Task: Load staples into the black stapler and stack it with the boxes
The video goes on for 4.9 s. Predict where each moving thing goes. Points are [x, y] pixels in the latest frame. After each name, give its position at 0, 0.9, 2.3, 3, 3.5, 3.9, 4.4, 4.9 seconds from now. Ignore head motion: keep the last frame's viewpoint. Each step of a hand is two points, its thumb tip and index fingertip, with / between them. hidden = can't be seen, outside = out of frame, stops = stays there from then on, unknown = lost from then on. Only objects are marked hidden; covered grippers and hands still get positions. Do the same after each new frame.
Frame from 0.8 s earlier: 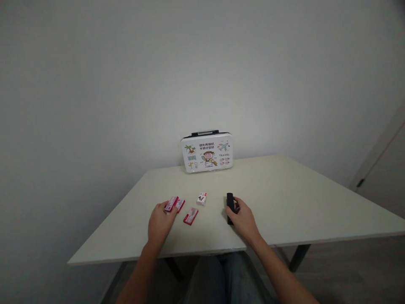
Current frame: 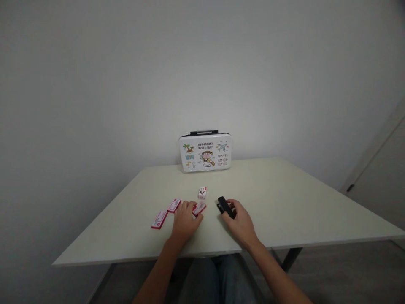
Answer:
red and white staple box: [199, 209] [199, 229] [227, 221] [223, 226] [226, 226] [215, 224] [211, 225] [221, 223]
left hand: [199, 214]/[198, 205] [204, 229]/[206, 215] [222, 239]/[217, 219] [220, 234]/[213, 224] [226, 237]/[222, 220] [209, 228]/[205, 217] [209, 232]/[206, 225] [207, 232]/[207, 223]
right hand: [228, 213]/[227, 203] [247, 196]/[243, 198] [237, 216]/[240, 221] [235, 218]/[240, 224] [234, 210]/[233, 211] [211, 208]/[212, 212] [206, 213]/[206, 216] [229, 229]/[226, 218]

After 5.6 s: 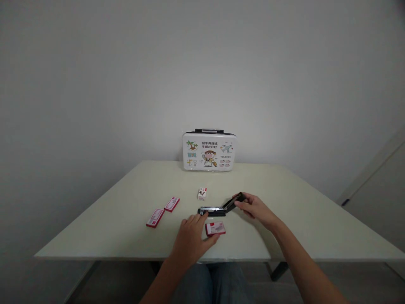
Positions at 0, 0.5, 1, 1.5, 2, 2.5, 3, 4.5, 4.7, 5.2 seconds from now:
black stapler: [221, 209] [208, 210] [212, 210] [220, 216] [226, 216] [225, 214] [178, 207] [166, 205] stops
red and white staple box: [215, 228] [215, 230] [161, 219] [184, 226] [176, 220] [202, 205] [170, 214] [151, 224] [151, 224] [153, 220]
red and white staple box: [171, 203] [171, 203] [171, 203] [171, 203] [173, 202] [196, 194] [165, 198] [151, 200] stops
small white printed box: [202, 193] [202, 193] [202, 193] [202, 193] [202, 193] [203, 194] [172, 199] [159, 198] stops
left hand: [217, 236]/[211, 216] [217, 239]/[214, 225] [166, 221]/[159, 212] [187, 229]/[185, 214] [178, 221]/[177, 201] [207, 204]/[206, 193] [168, 208]/[173, 198] [146, 235]/[148, 232] [149, 236]/[149, 231] [148, 232]/[149, 229]
right hand: [237, 203]/[234, 200] [206, 213]/[208, 207] [212, 211]/[214, 207] [218, 212]/[220, 214] [223, 212]/[224, 216] [223, 209]/[222, 211] [176, 204]/[176, 209] [155, 226]/[155, 216] [155, 226]/[155, 217] [154, 227]/[152, 221]

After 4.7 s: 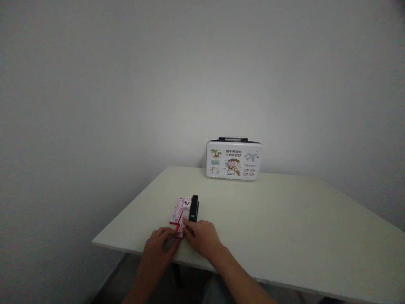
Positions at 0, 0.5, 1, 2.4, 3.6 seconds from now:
red and white staple box: [181, 226] [183, 223] [183, 217] stops
left hand: [179, 238]/[178, 233] [178, 234]/[179, 231] [184, 225]/[183, 203] [235, 228]/[229, 210] [234, 227]/[229, 210]
right hand: [185, 229]/[184, 220] [184, 230]/[182, 224] [194, 222]/[198, 201] [247, 227]/[249, 212] [244, 226]/[248, 211]

